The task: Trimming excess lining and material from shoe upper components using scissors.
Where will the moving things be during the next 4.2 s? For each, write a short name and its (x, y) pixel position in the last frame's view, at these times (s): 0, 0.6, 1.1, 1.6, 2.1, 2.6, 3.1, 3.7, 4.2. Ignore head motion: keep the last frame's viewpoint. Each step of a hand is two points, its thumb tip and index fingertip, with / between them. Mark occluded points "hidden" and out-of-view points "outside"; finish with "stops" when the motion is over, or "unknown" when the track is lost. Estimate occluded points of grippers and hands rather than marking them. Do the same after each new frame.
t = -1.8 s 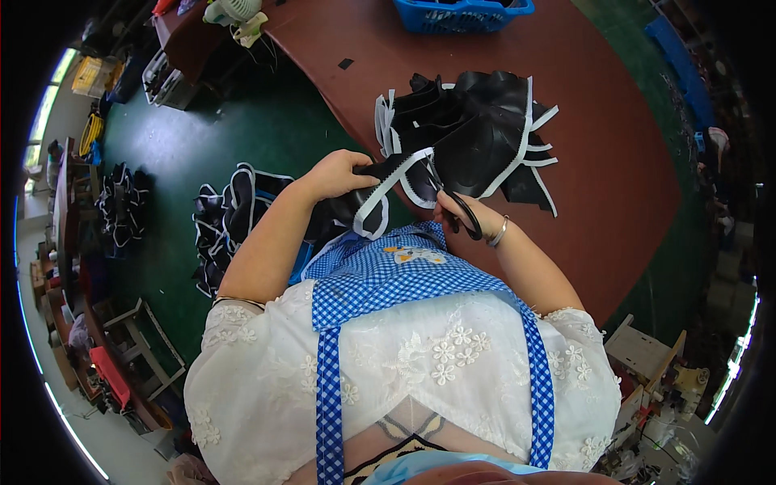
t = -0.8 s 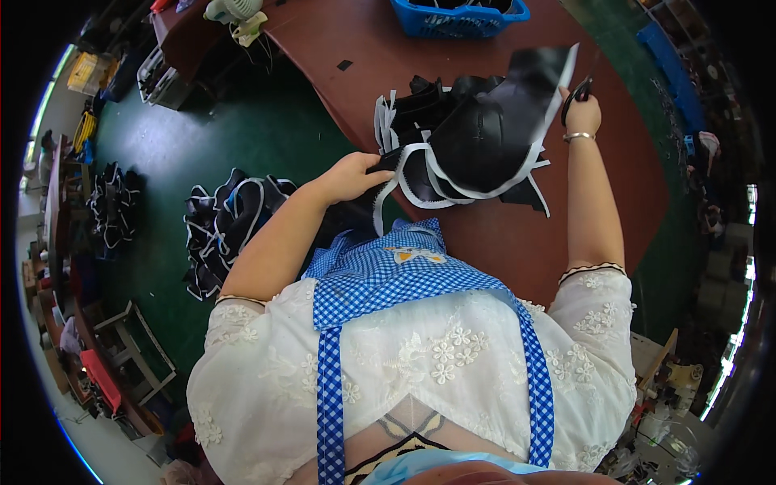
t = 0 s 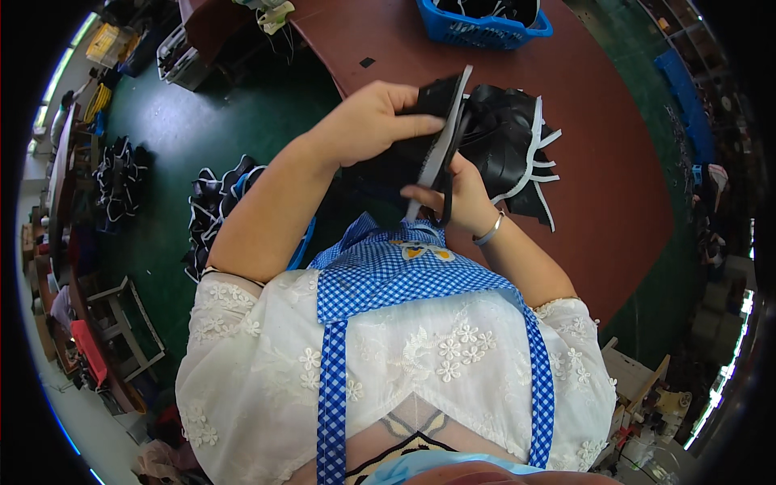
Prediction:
black scissors: (451, 164) (612, 112) (468, 208) (525, 147) (597, 118) (464, 210) (449, 167) (696, 114) (465, 220)
black shoe upper with white trim: (410, 152) (535, 143) (499, 159) hidden hidden hidden hidden hidden hidden
black shoe upper with white trim: hidden (408, 203) (403, 200) (461, 100) (503, 144) (488, 148) (488, 148) hidden hidden
black shoe upper with white trim: hidden hidden hidden hidden (382, 197) (361, 194) (358, 187) (541, 136) (487, 157)
black shoe upper with white trim: hidden hidden hidden hidden hidden hidden hidden (402, 211) (356, 199)
left hand: (437, 124)/(445, 125) (418, 178)/(412, 181) (402, 180)/(399, 178) (358, 54)/outside (407, 179)/(410, 186) (390, 170)/(390, 175) (383, 154)/(385, 161) (392, 226)/(401, 207) (377, 180)/(374, 173)
right hand: (408, 197)/(417, 164) (595, 103)/(612, 118) (456, 204)/(458, 224) (471, 136)/(481, 101) (587, 112)/(595, 120) (452, 206)/(454, 240) (423, 170)/(432, 179) (666, 71)/(673, 76) (456, 215)/(457, 244)

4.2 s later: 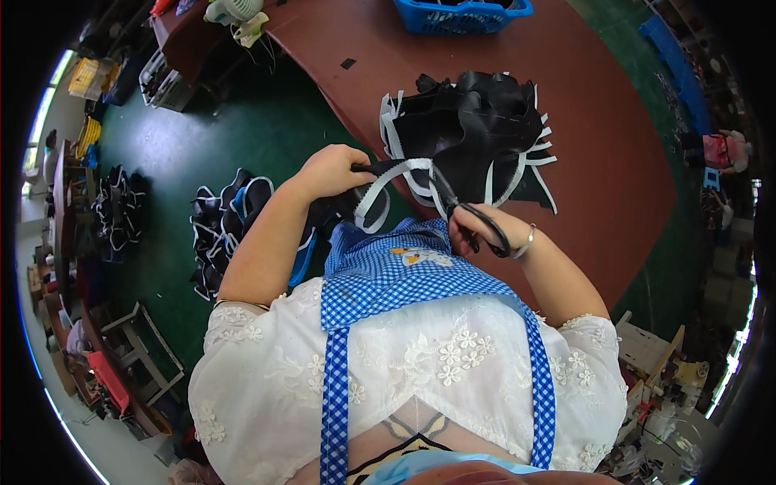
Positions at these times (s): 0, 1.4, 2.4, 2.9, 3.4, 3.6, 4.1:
black scissors: (463, 212) (652, 145) (458, 184) (459, 155) (707, 158) (595, 75) (451, 184)
black shoe upper with white trim: (349, 204) (459, 68) (483, 145) (483, 145) hidden hidden hidden
black shoe upper with white trim: hidden hidden (371, 192) (358, 182) (503, 118) (499, 128) (471, 134)
left hand: (369, 181)/(366, 174) (251, 57)/outside (367, 169)/(366, 163) (350, 157)/(346, 151) (342, 214)/(371, 181) (378, 183)/(381, 187) (389, 155)/(387, 165)
right hand: (453, 209)/(458, 237) (570, 70)/(566, 42) (444, 177)/(454, 206) (443, 151)/(444, 179) (628, 77)/(624, 32) (582, 54)/(590, 61) (437, 179)/(446, 210)

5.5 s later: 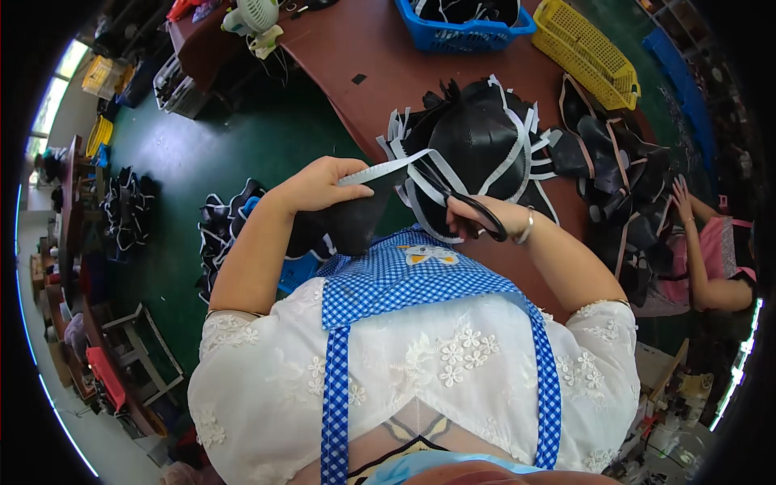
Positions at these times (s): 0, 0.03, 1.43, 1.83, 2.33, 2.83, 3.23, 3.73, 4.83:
black scissors: (461, 201) (454, 196) (676, 107) (521, 135) (439, 155) (511, 61) (650, 85) (565, 111) (485, 110)
black shoe upper with white trim: (342, 218) (344, 218) (556, 126) (458, 143) (458, 143) (458, 143) (458, 143) hidden hidden
black shoe upper with white trim: hidden hidden (376, 206) (348, 209) (346, 200) (331, 79) (390, 66) (463, 142) hidden
black shoe upper with white trim: hidden hidden hidden hidden hidden hidden hidden (340, 203) (329, 111)
left hand: (367, 194)/(370, 184) (368, 195)/(370, 185) (389, 218)/(392, 216) (375, 184)/(374, 184) (358, 153)/(362, 164) (257, 3)/outside (369, 120)/(387, 131) (365, 172)/(366, 175) (260, 36)/(307, 26)
right hand: (449, 200)/(453, 226) (445, 196)/(451, 223) (650, 67)/(646, 45) (514, 130)/(506, 151) (416, 173)/(430, 186) (404, 92)/(449, 51) (549, 18)/(573, 17) (547, 103)/(543, 116) (399, 160)/(434, 133)

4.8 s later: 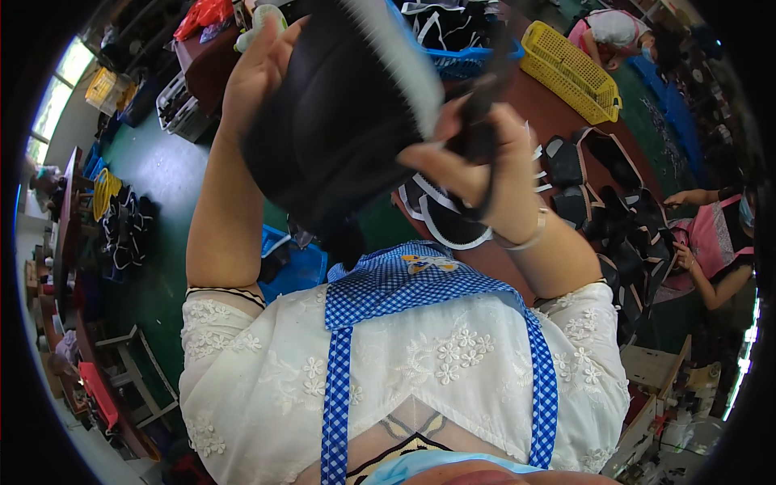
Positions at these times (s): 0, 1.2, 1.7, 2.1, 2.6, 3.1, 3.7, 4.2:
black scissors: (485, 109) (449, 192) (638, 99) (567, 101) (439, 195) (432, 145) (429, 121) (444, 126)
black shoe upper with white trim: (346, 121) (478, 155) hidden hidden hidden hidden hidden hidden
black shoe upper with white trim: hidden (364, 206) (430, 118) (474, 141) (464, 142) (464, 142) hidden hidden
black shoe upper with white trim: hidden hidden hidden (347, 234) (354, 227) (326, 213) (342, 216) (352, 211)
left hand: (289, 49)/(328, 44) (370, 177)/(374, 178) (305, 102)/(367, 111) (391, 182)/(383, 186) (385, 180)/(382, 189) (377, 122)/(374, 131) (370, 154)/(366, 165) (350, 167)/(341, 168)
right hand: (416, 154)/(444, 131) (430, 197)/(440, 219) (530, 70)/(557, 52) (547, 89)/(551, 100) (427, 203)/(433, 219) (426, 148)/(415, 166) (422, 139)/(438, 112) (435, 140)/(454, 124)

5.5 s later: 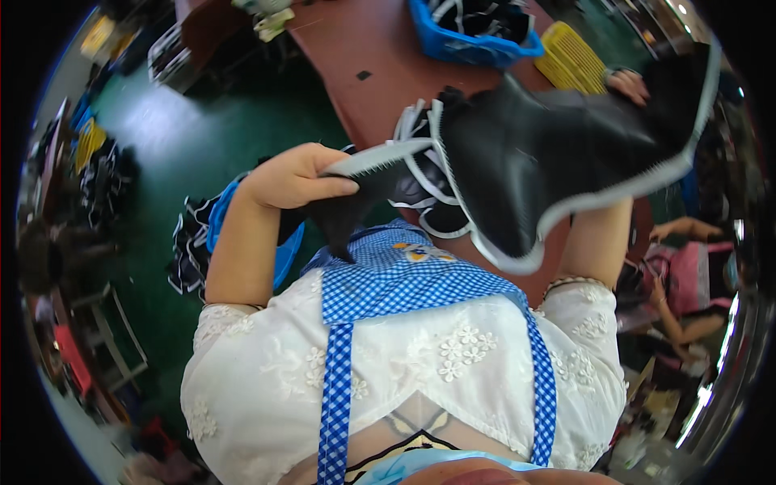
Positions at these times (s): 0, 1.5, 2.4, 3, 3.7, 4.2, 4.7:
black scissors: hidden (580, 153) (578, 134) (452, 179) (623, 141) (452, 223) (435, 192)
black shoe upper with white trim: (352, 204) (472, 112) (489, 158) (493, 151) hidden hidden hidden
black shoe upper with white trim: hidden hidden (356, 210) (364, 196) (534, 167) (474, 162) hidden
black shoe upper with white trim: hidden hidden hidden hidden (382, 238) (375, 217) (370, 219)
left hand: (361, 191)/(373, 185) (263, 60)/(276, 15) (390, 164)/(389, 168) (374, 161)/(378, 168) (398, 228)/(404, 231) (404, 181)/(403, 193) (396, 151)/(402, 162)
right hand: (684, 158)/(675, 149) (518, 144)/(510, 118) (567, 120)/(568, 139) (424, 194)/(436, 197) (610, 115)/(618, 117) (444, 219)/(443, 242) (416, 196)/(413, 170)

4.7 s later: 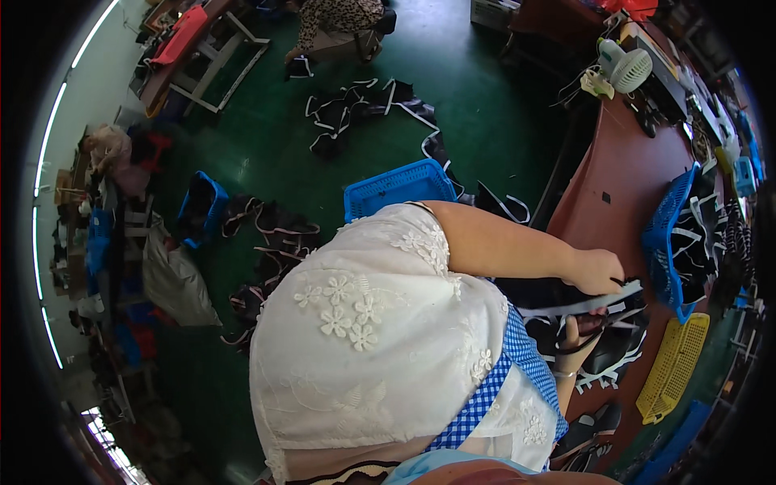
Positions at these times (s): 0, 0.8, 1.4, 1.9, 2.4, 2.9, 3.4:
black scissors: (587, 330) (658, 398) (573, 330) (658, 398) (644, 388) (587, 327) (659, 429)
black shoe upper with white trim: (552, 295) (620, 345) (609, 343) hidden hidden hidden hidden
black shoe upper with white trim: hidden (533, 266) (538, 271) (655, 345) (597, 353) (597, 353) hidden
black shoe upper with white trim: hidden hidden hidden hidden (538, 281) (555, 274) (672, 345)
left hand: (617, 293)/(608, 299) (578, 284)/(573, 281) (573, 282)/(566, 278) (698, 262)/(698, 271) (573, 289)/(569, 286) (578, 280)/(574, 279) (619, 242)/(626, 255)
right hand: (577, 317)/(593, 303) (666, 384)/(660, 390) (572, 323)/(556, 331) (653, 361)/(671, 348) (643, 376)/(632, 378) (581, 321)/(565, 333) (665, 386)/(680, 371)

